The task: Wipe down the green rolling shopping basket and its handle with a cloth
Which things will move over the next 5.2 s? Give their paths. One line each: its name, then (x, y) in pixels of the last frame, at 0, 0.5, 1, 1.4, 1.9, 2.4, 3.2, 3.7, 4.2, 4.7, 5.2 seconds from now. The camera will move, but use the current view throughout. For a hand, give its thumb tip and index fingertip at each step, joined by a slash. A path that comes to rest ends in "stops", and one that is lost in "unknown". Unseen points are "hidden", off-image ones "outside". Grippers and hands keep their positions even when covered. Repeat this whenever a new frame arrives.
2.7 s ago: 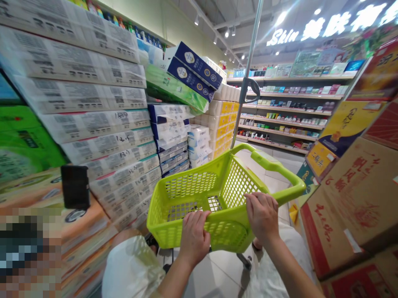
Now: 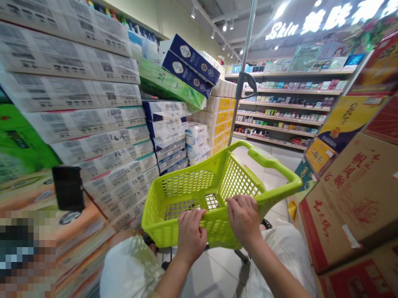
green rolling shopping basket: (206, 201) (208, 203) (209, 204) (209, 205) (208, 204) (208, 204) (211, 203) (214, 204) stops
white wiping cloth: hidden hidden hidden hidden hidden hidden hidden (282, 206) (282, 226) (285, 231) (270, 235)
left hand: (199, 228)/(207, 213) (199, 229)/(207, 214) (201, 231)/(208, 215) (200, 232)/(208, 215) (200, 232)/(208, 215) (199, 232)/(208, 216) (194, 225)/(202, 214) (194, 213)/(198, 210) (197, 203)/(199, 193) (266, 248)/(272, 226) (248, 254)/(247, 247)
right hand: (233, 201)/(228, 200) (227, 203)/(223, 202) (234, 202)/(230, 200) (241, 200)/(238, 197) (243, 200)/(239, 197) (244, 200)/(240, 197) (274, 195)/(269, 194) (285, 201)/(277, 197) (287, 219)/(276, 212) (294, 226)/(282, 220) (278, 235)/(271, 236)

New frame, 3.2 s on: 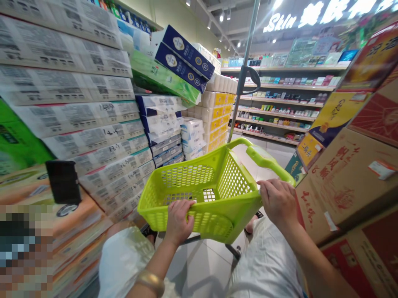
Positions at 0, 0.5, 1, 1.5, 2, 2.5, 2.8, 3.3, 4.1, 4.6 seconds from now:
white wiping cloth: hidden (267, 195) (265, 212) (267, 215) (253, 219) (277, 214) (243, 235) (250, 211) (227, 226) (225, 225)
left hand: (188, 215)/(195, 205) (188, 204)/(191, 201) (191, 194)/(192, 186) (250, 231)/(256, 212) (233, 236)/(233, 230) (215, 234)/(216, 232) (215, 235)/(216, 233) (211, 235)/(213, 233) (207, 236)/(209, 235) (204, 235)/(206, 235)
right hand: (261, 185)/(257, 185) (270, 190)/(264, 187) (270, 206)/(261, 200) (275, 211)/(264, 206) (260, 219)/(253, 220) (269, 216)/(272, 216) (250, 237)/(242, 236) (263, 218)/(247, 217) (246, 236)/(227, 232) (244, 236)/(226, 230)

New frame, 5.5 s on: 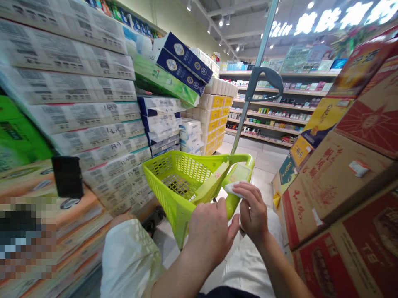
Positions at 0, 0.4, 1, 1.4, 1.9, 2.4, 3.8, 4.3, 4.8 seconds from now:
green rolling shopping basket: (195, 185) (194, 190) (195, 191) (195, 188) (190, 181) (191, 180) (195, 173) stops
white wiping cloth: (232, 190) (241, 186) (233, 184) (228, 181) (218, 181) (216, 180) (210, 177) (204, 180) (195, 182)
left hand: (233, 214)/(225, 205) (232, 232)/(224, 223) (216, 240)/(209, 226) (201, 237)/(195, 226) (201, 213)/(194, 197) (202, 211)/(190, 193) (201, 199)/(190, 183) (199, 198)/(189, 183) (196, 197)/(190, 182)
right hand: (241, 201)/(231, 193) (251, 196)/(240, 188) (241, 194)/(228, 188) (234, 187)/(223, 183) (220, 184)/(210, 181) (218, 185)/(209, 179) (218, 189)/(209, 178) (211, 189)/(201, 179) (200, 191)/(189, 182)

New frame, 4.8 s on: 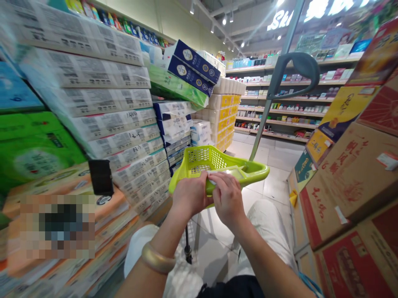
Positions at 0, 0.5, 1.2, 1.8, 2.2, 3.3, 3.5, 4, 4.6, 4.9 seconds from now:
white wiping cloth: (211, 178) (211, 172) (234, 170) (228, 172) (229, 169) (215, 174) (222, 172) (225, 172) (246, 171) (244, 171)
right hand: (217, 187)/(206, 178) (218, 184)/(210, 175) (238, 178)/(229, 170) (230, 180)/(221, 171) (230, 173)/(222, 170) (223, 186)/(212, 177) (230, 184)/(220, 176) (234, 185)/(224, 177) (252, 180)/(243, 172) (252, 180)/(242, 173)

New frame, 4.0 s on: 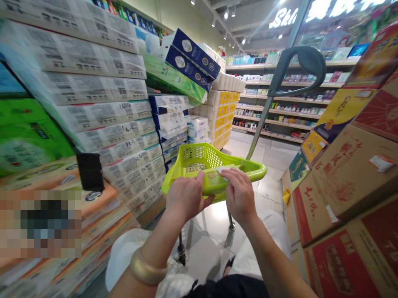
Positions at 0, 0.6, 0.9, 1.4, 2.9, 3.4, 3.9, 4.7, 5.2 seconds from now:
green rolling shopping basket: (205, 169) (204, 170) (205, 170) (205, 173) (202, 172) (211, 172) (222, 173) (229, 180) (228, 180)
white wiping cloth: (222, 171) (243, 170) (242, 170) (245, 174) (239, 184) (234, 178) (224, 181) (221, 164) (217, 178)
left hand: (211, 195)/(201, 182) (211, 196)/(201, 183) (211, 195)/(201, 182) (198, 186)/(186, 181) (210, 191)/(210, 197) (204, 184)/(205, 190) (210, 183)/(210, 161) (205, 181)/(207, 174) (206, 183)/(208, 183)
right hand: (231, 184)/(220, 175) (249, 179)/(240, 171) (249, 179)/(239, 172) (253, 180)/(244, 176) (244, 187)/(238, 183) (235, 172)/(232, 167) (226, 171)/(222, 165) (222, 174)/(222, 154) (217, 183)/(217, 167)

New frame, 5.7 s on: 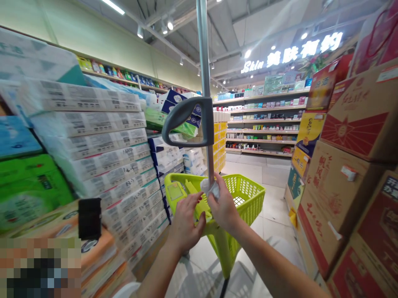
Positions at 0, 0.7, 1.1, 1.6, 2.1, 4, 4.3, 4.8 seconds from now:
green rolling shopping basket: (219, 205) (213, 214) (207, 216) (208, 220) (209, 219) (209, 215) (208, 216) (208, 213)
white wiping cloth: (210, 188) (214, 118) (195, 102) (170, 99) (168, 117) (208, 133) (208, 158) (211, 190)
left hand: (205, 211)/(205, 192) (159, 125)/(175, 130) (164, 128)/(170, 135) (144, 113)/(173, 120) (151, 118)/(170, 120) (174, 143)/(170, 130) (178, 141)/(179, 131) (201, 174)/(204, 162)
right hand: (208, 192)/(210, 170) (209, 122)/(208, 104) (196, 118)/(177, 96) (184, 126)/(157, 117) (184, 141)/(158, 136) (203, 130)/(199, 118) (199, 152)/(196, 146) (199, 183)/(197, 180)

